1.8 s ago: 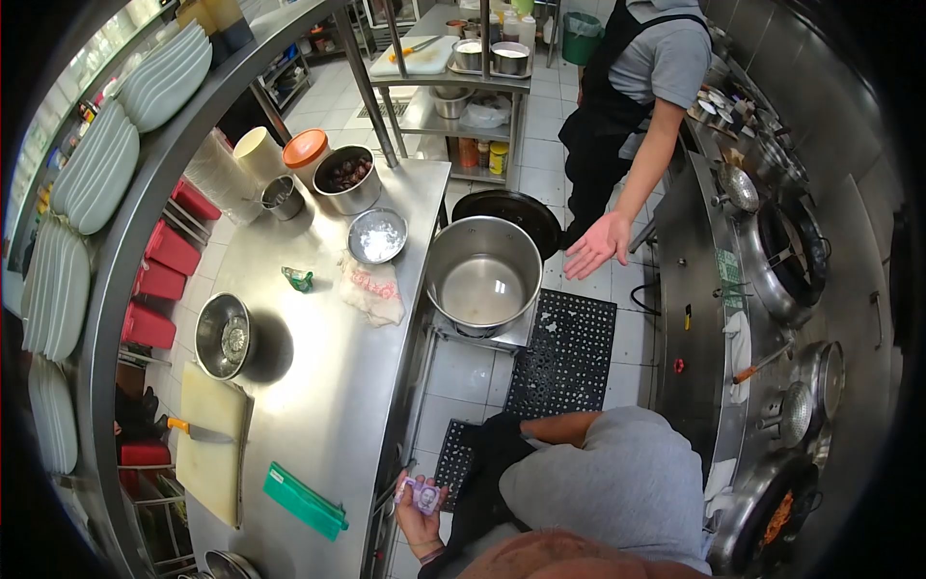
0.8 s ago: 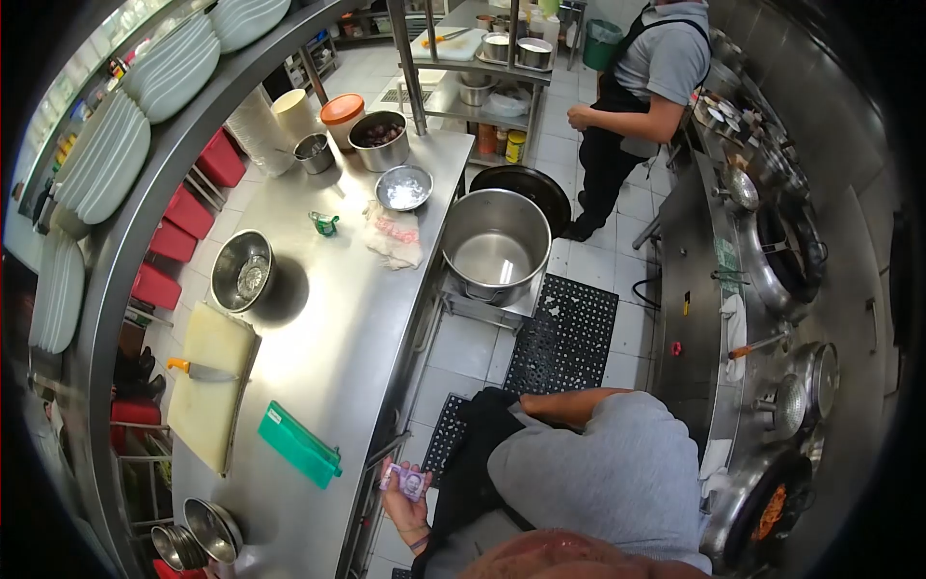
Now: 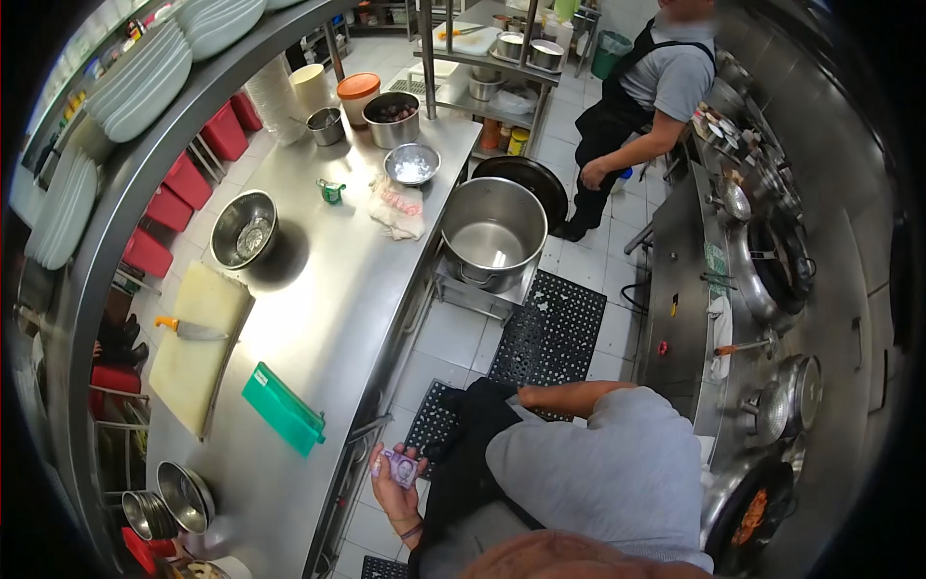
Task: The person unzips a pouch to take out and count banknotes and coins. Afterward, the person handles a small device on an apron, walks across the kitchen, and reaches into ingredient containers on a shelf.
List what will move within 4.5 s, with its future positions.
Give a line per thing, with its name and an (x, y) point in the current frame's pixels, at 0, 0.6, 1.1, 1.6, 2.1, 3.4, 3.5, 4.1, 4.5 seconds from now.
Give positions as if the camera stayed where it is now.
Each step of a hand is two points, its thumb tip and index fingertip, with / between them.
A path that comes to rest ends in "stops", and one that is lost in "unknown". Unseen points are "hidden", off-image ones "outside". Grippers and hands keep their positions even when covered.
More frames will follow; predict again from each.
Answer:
folded purple banknote: (396, 466) (395, 483) (389, 486) hidden hidden hidden hidden hidden hidden
left hand: (380, 458)/(380, 444) (378, 475)/(379, 465) (374, 479)/(374, 469) (426, 481)/(430, 489) (422, 496)/(428, 501) (481, 559)/(491, 534) (486, 559)/(496, 533) (476, 508)/(458, 506) (482, 520)/(483, 512)
right hand: (501, 411)/(506, 401) (511, 406)/(518, 393) (503, 403)/(510, 390) (506, 407)/(509, 397) (530, 395)/(528, 388) (496, 543)/(489, 539) (502, 548)/(493, 547) (483, 495)/(474, 494) (536, 398)/(532, 393)

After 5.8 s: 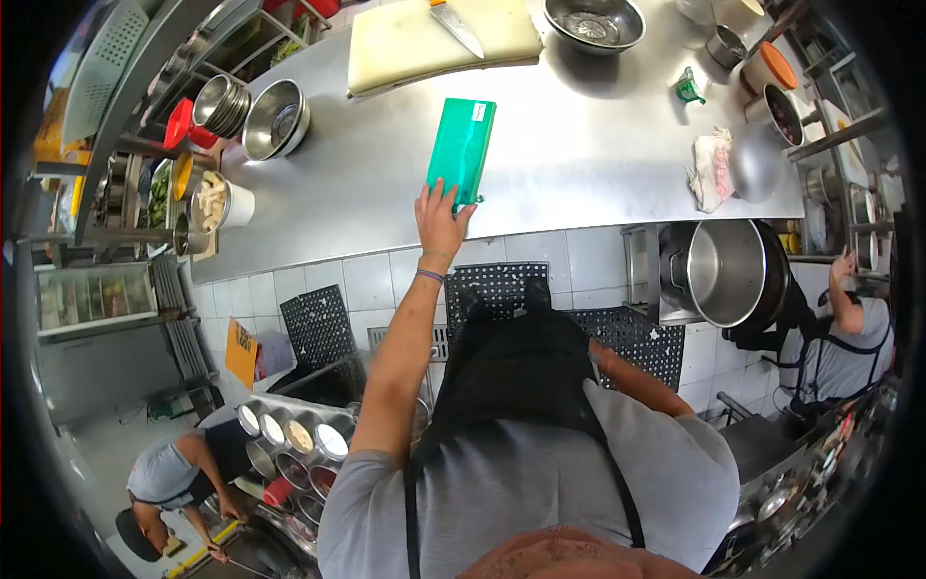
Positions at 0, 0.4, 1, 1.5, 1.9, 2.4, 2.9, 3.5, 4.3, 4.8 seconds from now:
green zippered pouch: (460, 151) (462, 140) (473, 173) stops
small black coin purse with red keychain: hidden hidden hidden hidden (637, 447) (619, 382) (601, 340) (596, 343) (611, 370) (613, 352)
left hand: (462, 205)/(454, 190) (415, 174)/(419, 175) (390, 183)/(384, 166) (582, 339)/(589, 333) (629, 452)/(650, 448) (620, 386)/(622, 380) (605, 348)/(607, 343) (613, 323)/(614, 333) (627, 336)/(625, 359) (640, 334)/(628, 348)
right hand: (553, 342)/(553, 333) (570, 383)/(575, 374) (555, 402)/(559, 395) (568, 446)/(575, 438) (631, 462)/(632, 453) (640, 412)/(640, 411) (625, 341)/(618, 343) (618, 340)/(620, 339) (627, 379)/(635, 375) (606, 392)/(609, 389)

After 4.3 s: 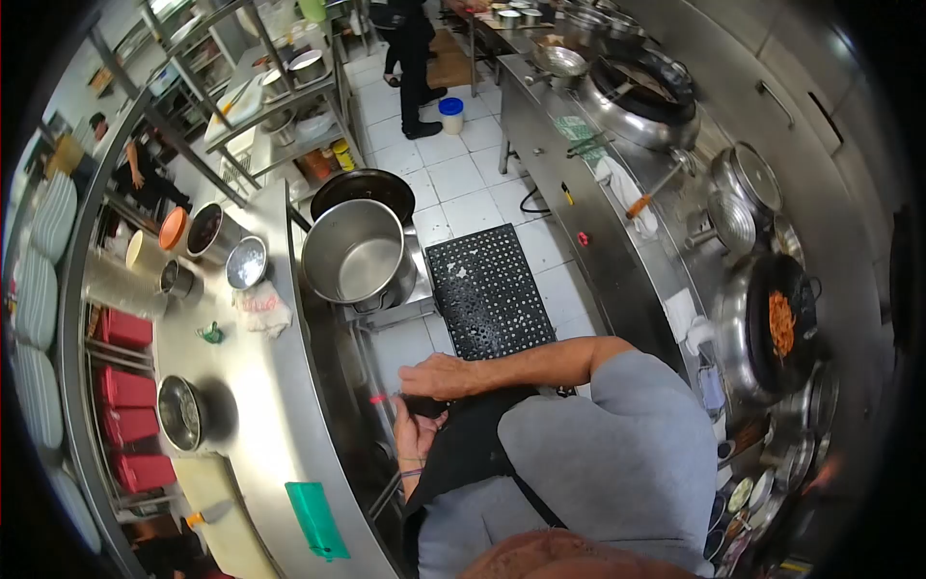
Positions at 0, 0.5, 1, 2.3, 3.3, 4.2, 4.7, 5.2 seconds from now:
small black coin purse with red keychain: (424, 405) (416, 398) (440, 391) (422, 395) (400, 403) (418, 381) (422, 386) (429, 372)
left hand: (392, 396)/(420, 383) (388, 382)/(410, 383) (428, 371)/(436, 366) (413, 387)/(411, 383) (398, 394)/(401, 396) (385, 379)/(410, 365) (392, 395)/(414, 373) (423, 372)/(450, 374)
right hand: (422, 393)/(415, 388) (447, 402)/(446, 397) (455, 398)/(448, 390) (427, 393)/(421, 389) (423, 395)/(419, 396) (443, 390)/(437, 377) (452, 380)/(431, 376) (434, 352)/(433, 347)

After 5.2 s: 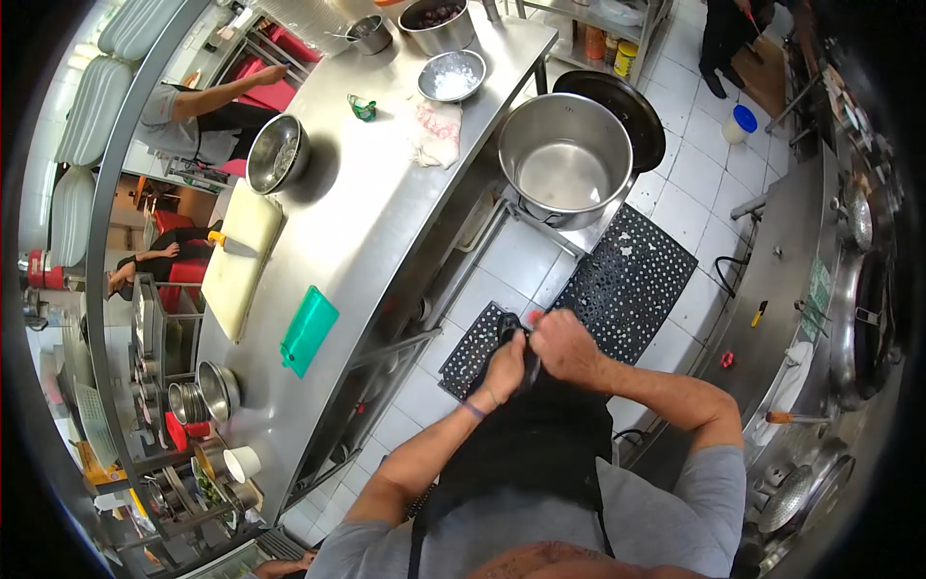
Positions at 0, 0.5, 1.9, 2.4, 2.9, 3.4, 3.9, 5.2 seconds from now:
green zippered pouch: (310, 330) (310, 330) outside outside outside outside hidden hidden
small black coin purse with red keychain: (518, 345) (496, 364) (727, 309) (743, 253) (751, 197) (754, 146) hidden (667, 69)
left hand: (514, 333)/(530, 355) (345, 321)/(332, 311) outside outside outside outside (752, 108)/(733, 131) (665, 56)/(657, 62)
right hand: (540, 344)/(544, 340) (493, 359)/(491, 340) (729, 298)/(727, 301) (731, 274)/(724, 293) (759, 191)/(758, 209) (751, 139)/(758, 148) (736, 124)/(738, 125) (680, 65)/(675, 58)

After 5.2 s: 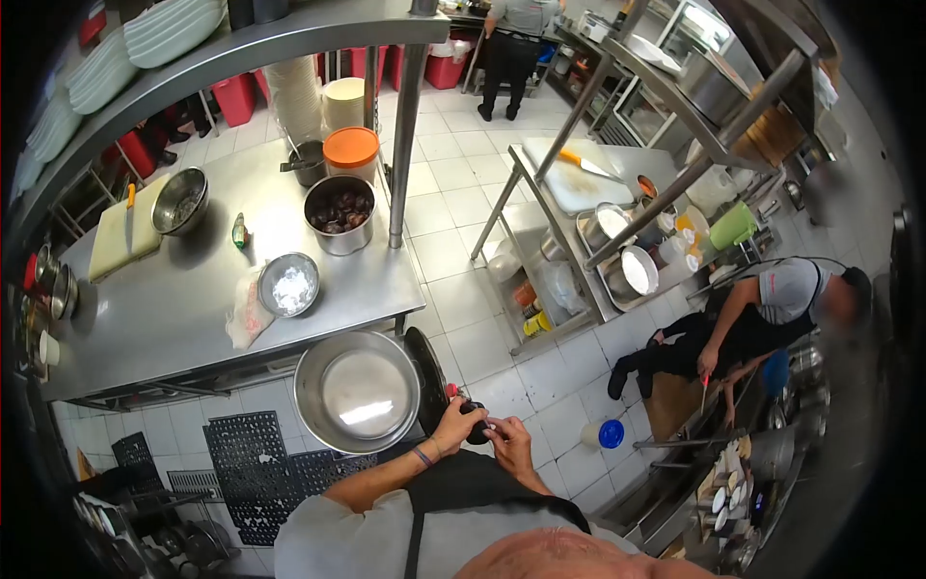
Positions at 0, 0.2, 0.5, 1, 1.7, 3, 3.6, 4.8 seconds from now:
folded purple banknote: (489, 426) (480, 414) hidden hidden hidden (491, 251) (509, 344) (437, 562)
small black coin purse with red keychain: (475, 421) (464, 403) (472, 391) (530, 354) (525, 264) (494, 268) (505, 356) (439, 565)
left hand: (484, 412)/(477, 406) (477, 401)/(464, 395) (481, 388)/(466, 380) (537, 352)/(525, 348) (534, 263)/(521, 258) (483, 251)/(481, 255) (488, 343)/(484, 345) (427, 571)/(421, 568)
right hand: (486, 431)/(489, 421) (478, 418)/(479, 412) (487, 398)/(486, 401) (537, 365)/(539, 370) (531, 273)/(530, 280) (502, 255)/(504, 258) (507, 345)/(507, 344) (441, 564)/(443, 563)

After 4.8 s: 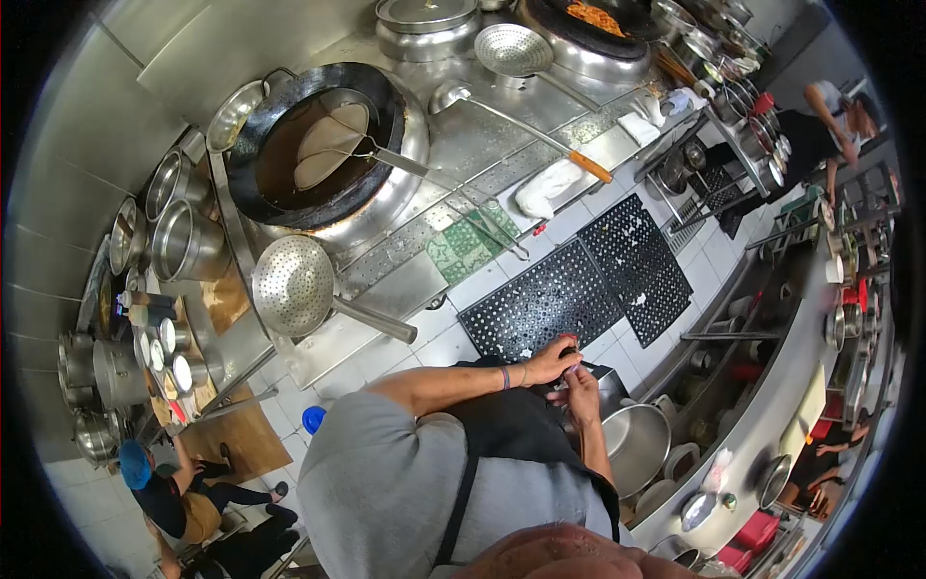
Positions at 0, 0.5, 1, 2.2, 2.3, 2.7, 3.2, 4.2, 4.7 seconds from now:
folded purple banknote: (570, 372) (619, 316) (708, 276) hidden hidden hidden hidden hidden hidden
small black coin purse with red keychain: (563, 362) (612, 315) (704, 273) (754, 243) (751, 251) (748, 271) (745, 269) (754, 260) (758, 260)
left hand: (579, 357)/(577, 350) (620, 298)/(617, 302) (709, 256)/(707, 258) (758, 242)/(757, 246) (760, 250)/(756, 254) (760, 267)/(753, 273) (757, 270)/(751, 272) (760, 254)/(750, 262) (759, 267)/(757, 261)
right hand: (567, 371)/(561, 368) (620, 322)/(611, 329) (712, 285)/(709, 282) (758, 247)/(757, 251) (756, 257)/(755, 258) (753, 278)/(751, 279) (750, 274)/(746, 276) (760, 264)/(763, 267) (757, 268)/(760, 266)

